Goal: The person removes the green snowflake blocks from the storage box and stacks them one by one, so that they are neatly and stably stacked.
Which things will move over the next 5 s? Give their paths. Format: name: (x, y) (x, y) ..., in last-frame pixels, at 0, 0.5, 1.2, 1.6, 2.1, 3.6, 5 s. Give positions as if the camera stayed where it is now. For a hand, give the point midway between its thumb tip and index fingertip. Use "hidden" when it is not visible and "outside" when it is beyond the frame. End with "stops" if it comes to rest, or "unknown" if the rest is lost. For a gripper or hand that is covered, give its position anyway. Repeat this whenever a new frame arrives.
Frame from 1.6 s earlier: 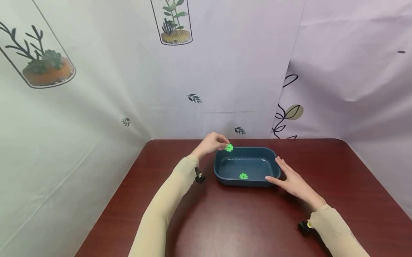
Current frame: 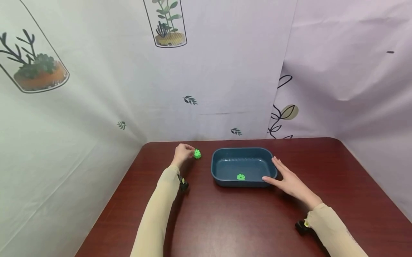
left hand: (191, 152) (191, 153) (192, 150) (207, 148) (228, 159) (238, 179) (238, 175)

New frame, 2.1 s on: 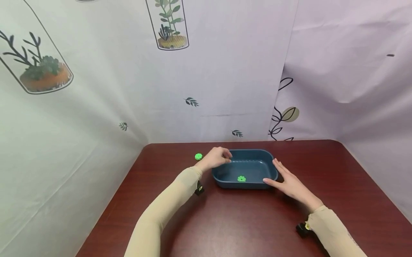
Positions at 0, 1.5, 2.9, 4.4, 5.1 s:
green snowflake block: (241, 179) (242, 179) (241, 175) (199, 149) (199, 154)
left hand: (229, 161) (239, 180) (239, 176) (194, 148) (193, 153)

